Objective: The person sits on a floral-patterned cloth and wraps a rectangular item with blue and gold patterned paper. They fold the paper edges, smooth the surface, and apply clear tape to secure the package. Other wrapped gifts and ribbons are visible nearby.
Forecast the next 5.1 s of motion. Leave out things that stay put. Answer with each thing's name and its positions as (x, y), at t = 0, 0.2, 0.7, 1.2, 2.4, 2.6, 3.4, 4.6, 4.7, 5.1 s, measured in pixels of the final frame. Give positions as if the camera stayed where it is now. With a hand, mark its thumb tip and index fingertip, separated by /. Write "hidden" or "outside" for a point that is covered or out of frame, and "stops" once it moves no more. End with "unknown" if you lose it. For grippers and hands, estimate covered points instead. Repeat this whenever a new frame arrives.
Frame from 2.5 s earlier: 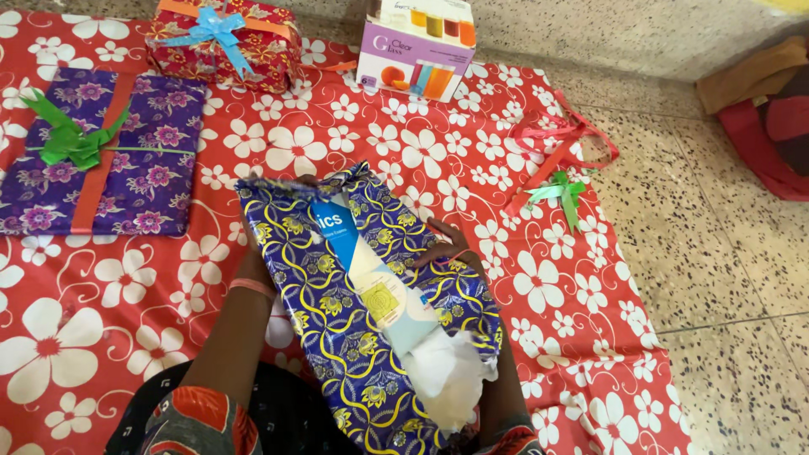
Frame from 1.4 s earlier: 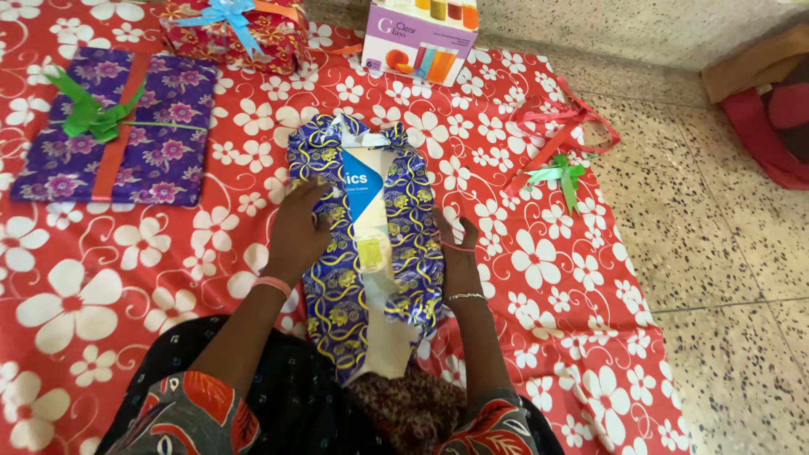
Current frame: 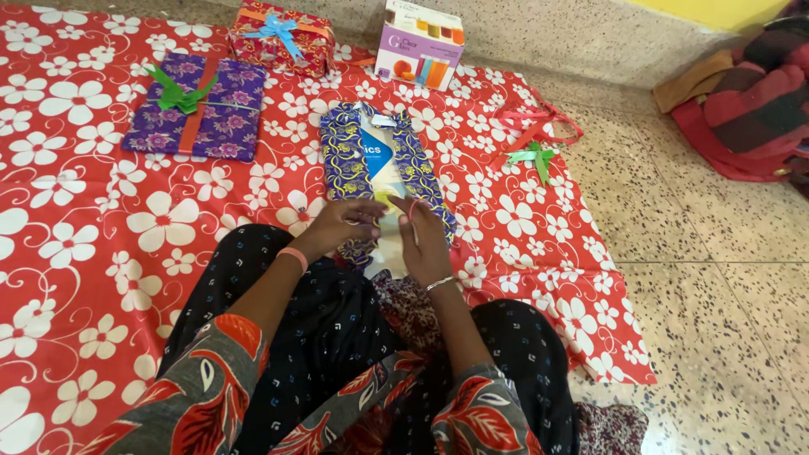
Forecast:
left hand: (376, 236)/(384, 211) (377, 244)/(390, 216) (381, 225)/(388, 198) (365, 205)/(370, 184) (335, 230)/(337, 216) (325, 228)/(314, 214) (333, 205)/(326, 202) (356, 251)/(337, 228) (352, 243)/(342, 216) (355, 219)/(350, 212)
right hand: (404, 218)/(394, 203) (394, 217)/(387, 191) (389, 209)/(381, 191) (453, 208)/(456, 204) (429, 225)/(430, 219) (417, 229)/(427, 238) (417, 228)/(422, 225) (383, 246)/(395, 211) (387, 237)/(393, 214) (392, 229)/(394, 231)

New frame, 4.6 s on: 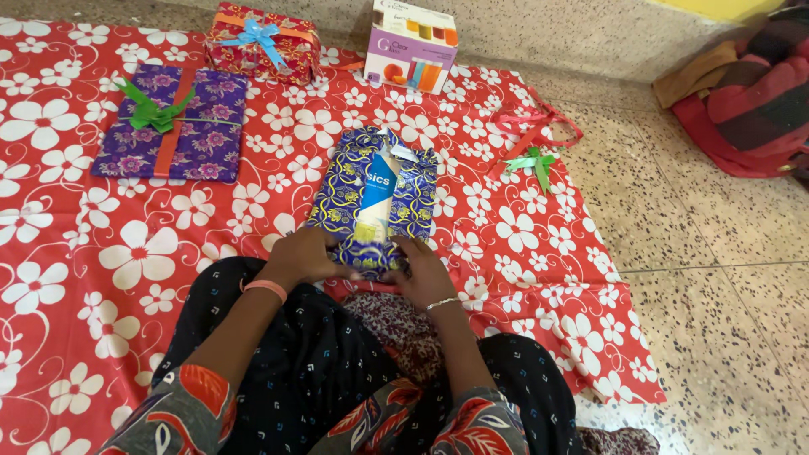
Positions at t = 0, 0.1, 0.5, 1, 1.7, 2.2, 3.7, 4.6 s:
left hand: (355, 282)/(335, 255) (350, 272)/(340, 243) (353, 245)/(348, 237) (348, 242)/(348, 230) (364, 265)/(355, 248) (365, 255)/(353, 251) (375, 253)/(369, 241) (350, 256)/(349, 244)
right hand: (383, 276)/(395, 237) (387, 265)/(394, 240) (392, 254)/(395, 256) (369, 261)/(365, 241) (377, 259)/(384, 242) (375, 261)/(381, 235) (384, 257)/(384, 235) (376, 259)/(378, 250)

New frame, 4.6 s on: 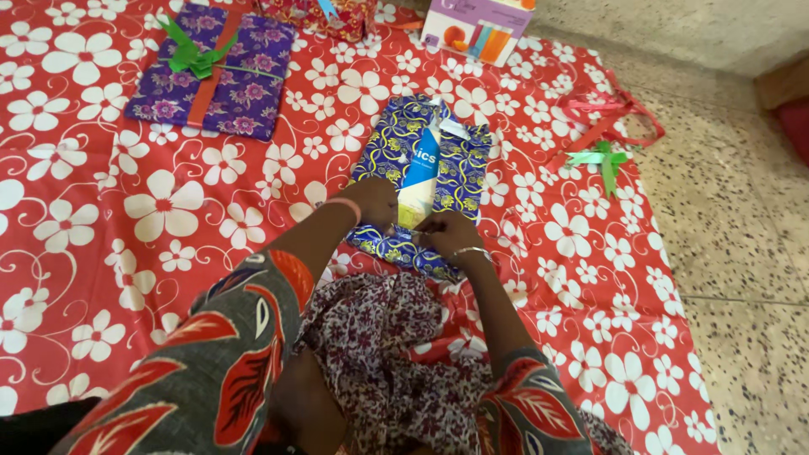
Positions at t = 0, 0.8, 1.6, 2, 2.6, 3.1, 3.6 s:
book wrapped in blue and gold patterned paper: (417, 185) (420, 175) (425, 184) (420, 113) (428, 104) (428, 85) (413, 83)
left hand: (389, 235)/(389, 222) (407, 227)/(394, 216) (393, 218)/(349, 168) (375, 133)/(362, 102) (396, 135)/(368, 102) (400, 133)/(363, 86) (399, 131)/(356, 91)
right hand: (416, 241)/(418, 231) (417, 229)/(431, 218) (427, 232)/(479, 225) (432, 154)/(466, 143) (440, 146)/(472, 120) (443, 184)/(460, 131) (456, 170)/(452, 138)

